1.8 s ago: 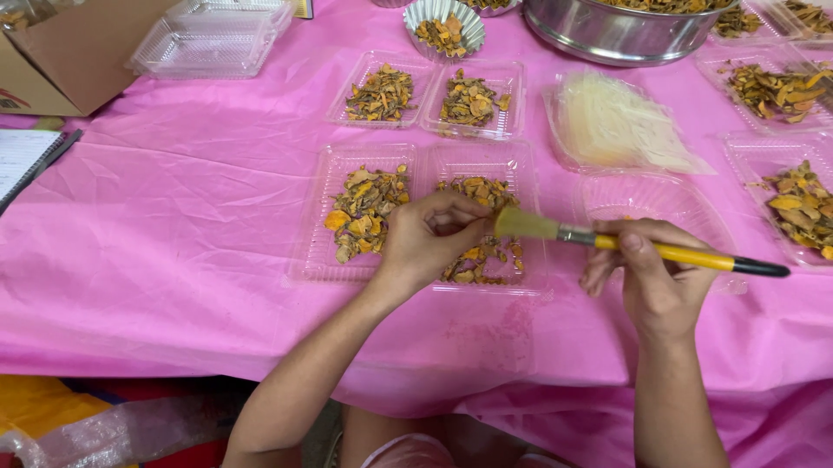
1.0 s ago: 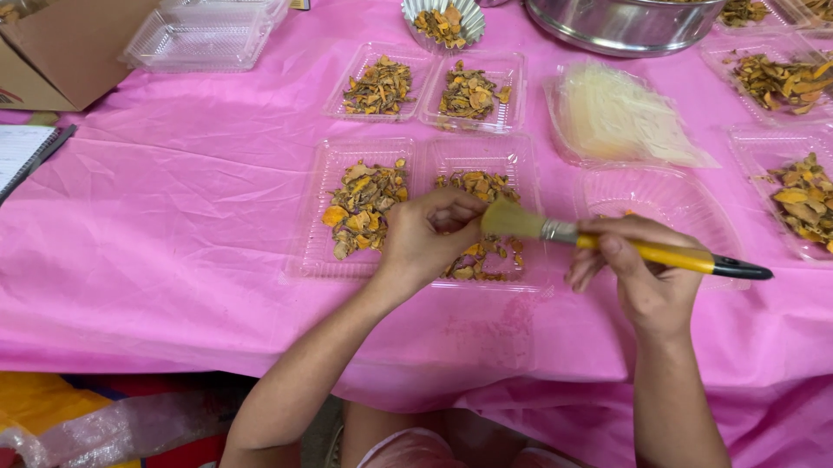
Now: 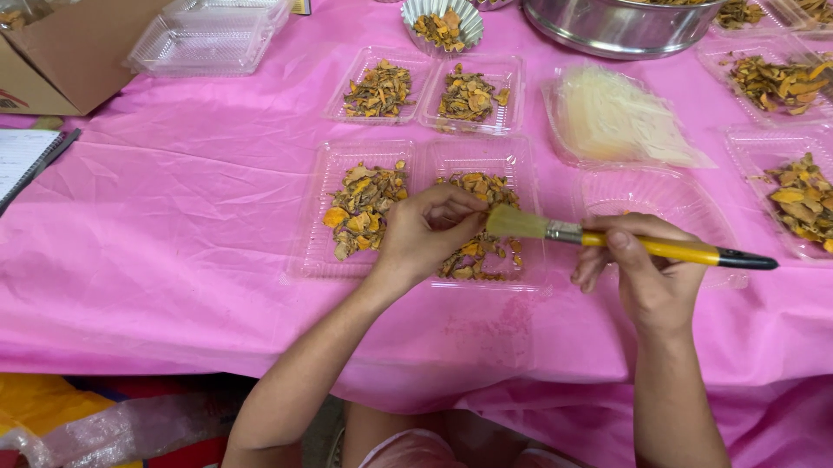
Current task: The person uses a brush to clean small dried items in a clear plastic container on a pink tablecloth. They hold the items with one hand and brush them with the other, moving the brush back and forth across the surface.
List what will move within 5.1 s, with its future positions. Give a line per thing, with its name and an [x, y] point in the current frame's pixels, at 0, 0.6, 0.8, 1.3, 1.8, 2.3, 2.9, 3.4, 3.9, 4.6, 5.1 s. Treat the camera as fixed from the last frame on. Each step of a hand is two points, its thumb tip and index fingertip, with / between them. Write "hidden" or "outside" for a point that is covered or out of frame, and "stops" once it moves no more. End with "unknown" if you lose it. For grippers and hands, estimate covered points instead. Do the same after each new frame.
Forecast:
yellow-handled paintbrush: [630, 243] [631, 230] [633, 233] [625, 231] [634, 246] [624, 234] [616, 230] [703, 234] [821, 185] [672, 215] [641, 229]
small dried turmeric chip: [491, 212] [494, 215] [493, 217] [489, 216] [490, 216] [489, 219] [485, 211] [488, 203] [636, 221] hidden hidden
left hand: [484, 216]/[485, 209] [487, 220]/[487, 214] [482, 222]/[482, 218] [482, 218]/[482, 209] [482, 219]/[480, 212] [482, 220]/[480, 215] [475, 222]/[478, 207] [482, 207]/[481, 202] [629, 212]/[636, 204] [466, 242]/[472, 223] [472, 236]/[471, 225]
right hand: [612, 237]/[592, 221] [611, 216]/[596, 214] [613, 219]/[596, 217] [606, 215]/[592, 212] [653, 235]/[613, 230] [607, 218]/[591, 216] [590, 219]/[581, 210] [766, 226]/[702, 222] outside/[822, 223] [668, 198]/[631, 201] [621, 211]/[596, 206]

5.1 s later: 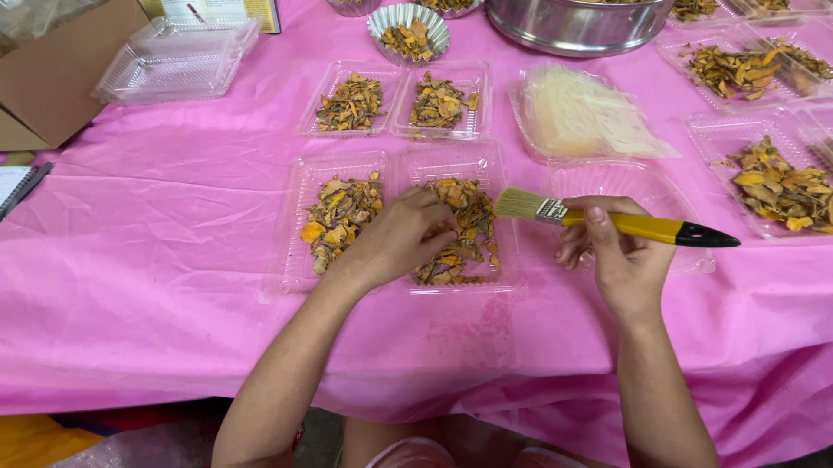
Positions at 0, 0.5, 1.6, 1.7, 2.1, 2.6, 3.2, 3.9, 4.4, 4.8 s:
yellow-handled paintbrush: [614, 221] [614, 226] [583, 239] [579, 241] [541, 269] [558, 240] [573, 238] [567, 251] [565, 232] [574, 240]
left hand: [454, 240]/[453, 229] [456, 263]/[460, 242] [461, 223]/[479, 211] [456, 223]/[476, 208] [438, 222]/[462, 210] [448, 230]/[460, 218] stops
right hand: [593, 205]/[570, 202] [592, 208]/[571, 205] [565, 234]/[539, 224] [555, 240]/[536, 224] [502, 279]/[495, 257] [542, 244]/[524, 227] [547, 235]/[539, 216] [537, 246]/[533, 225] [536, 227]/[536, 207] [548, 233]/[544, 216]

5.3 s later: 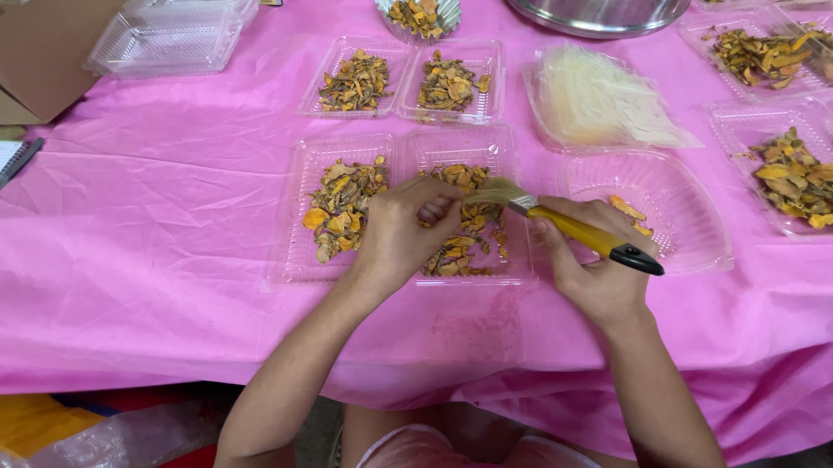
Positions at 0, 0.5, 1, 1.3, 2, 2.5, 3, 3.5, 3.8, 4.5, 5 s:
yellow-handled paintbrush: [565, 224] [600, 229] [603, 223] [608, 217] [608, 221] [628, 224] [597, 236] [605, 220] [597, 226] [585, 213] [593, 217]
long dried turmeric slice: [475, 199] [469, 194] [483, 199] [491, 219] [484, 208] [475, 203] stops
right hand: [537, 217]/[538, 200] [577, 234]/[566, 208] [576, 213]/[577, 194] [582, 207]/[580, 190] [578, 214]/[571, 198] [630, 228]/[598, 205] [563, 232]/[556, 210] [577, 217]/[567, 196] [564, 224]/[553, 205] [558, 210]/[554, 190] [562, 216]/[554, 198]

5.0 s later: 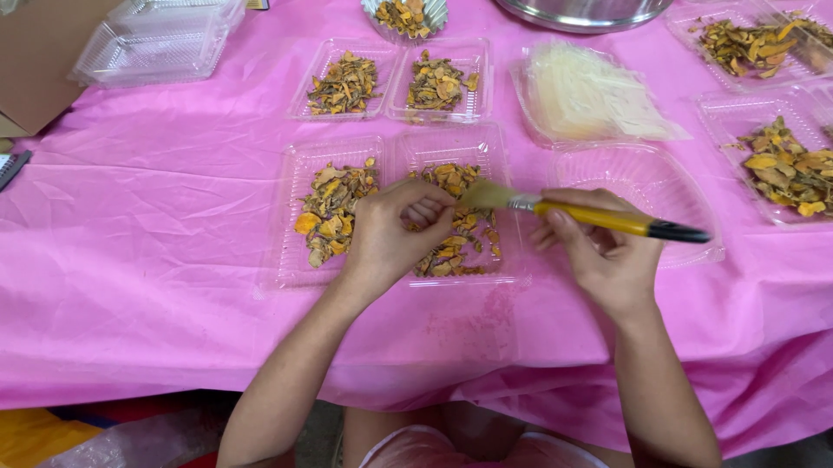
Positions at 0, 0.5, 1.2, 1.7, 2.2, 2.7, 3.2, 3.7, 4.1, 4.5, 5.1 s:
yellow-handled paintbrush: [583, 213] [589, 221] [666, 195] [769, 184] [727, 204] [711, 211] [728, 216] [608, 216] [600, 223] [606, 215] [618, 222]
long dried turmeric slice: [463, 204] [461, 206] [465, 208] [595, 199] [575, 182] [546, 171] hidden hidden hidden hidden hidden
left hand: [455, 216]/[453, 206] [452, 216]/[452, 207] [446, 210]/[454, 202] [580, 189]/[576, 197] [558, 180]/[565, 176] [532, 172]/[540, 166] [536, 170]/[546, 171] [433, 187]/[447, 175] [452, 194]/[454, 172] [459, 196]/[457, 189] [476, 204]/[480, 190]
right hand: [552, 213]/[543, 195] [562, 222]/[546, 207] [646, 180]/[638, 167] [800, 200]/[759, 173] [758, 208]/[725, 201] [693, 191]/[681, 186] [737, 212]/[721, 192] [581, 203]/[576, 195] [566, 211]/[563, 200] [587, 207]/[564, 199] [588, 209]/[577, 199]

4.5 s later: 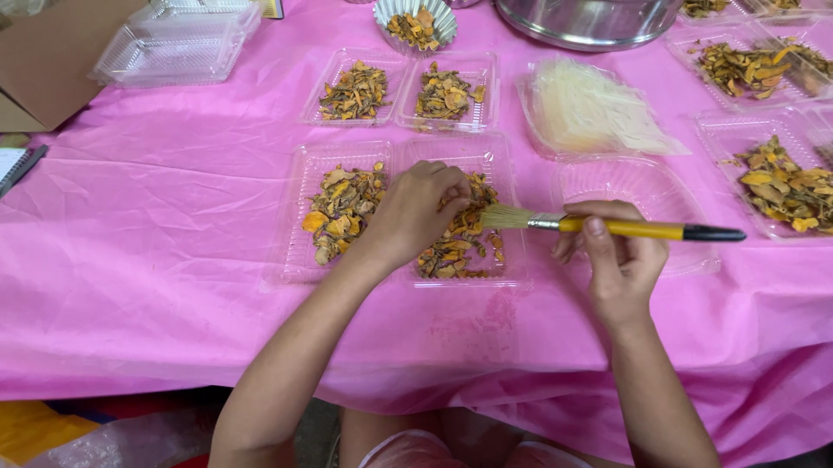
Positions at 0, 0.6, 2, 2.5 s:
yellow-handled paintbrush: [609, 226] [620, 234] [601, 256] [608, 238]
left hand: [465, 205]/[464, 198] [483, 213]/[487, 200] [481, 213]/[487, 202] [481, 215]/[486, 212]
right hand: [591, 218]/[569, 211] [592, 220]/[581, 211] [554, 257]/[541, 240] [581, 235]/[574, 217]

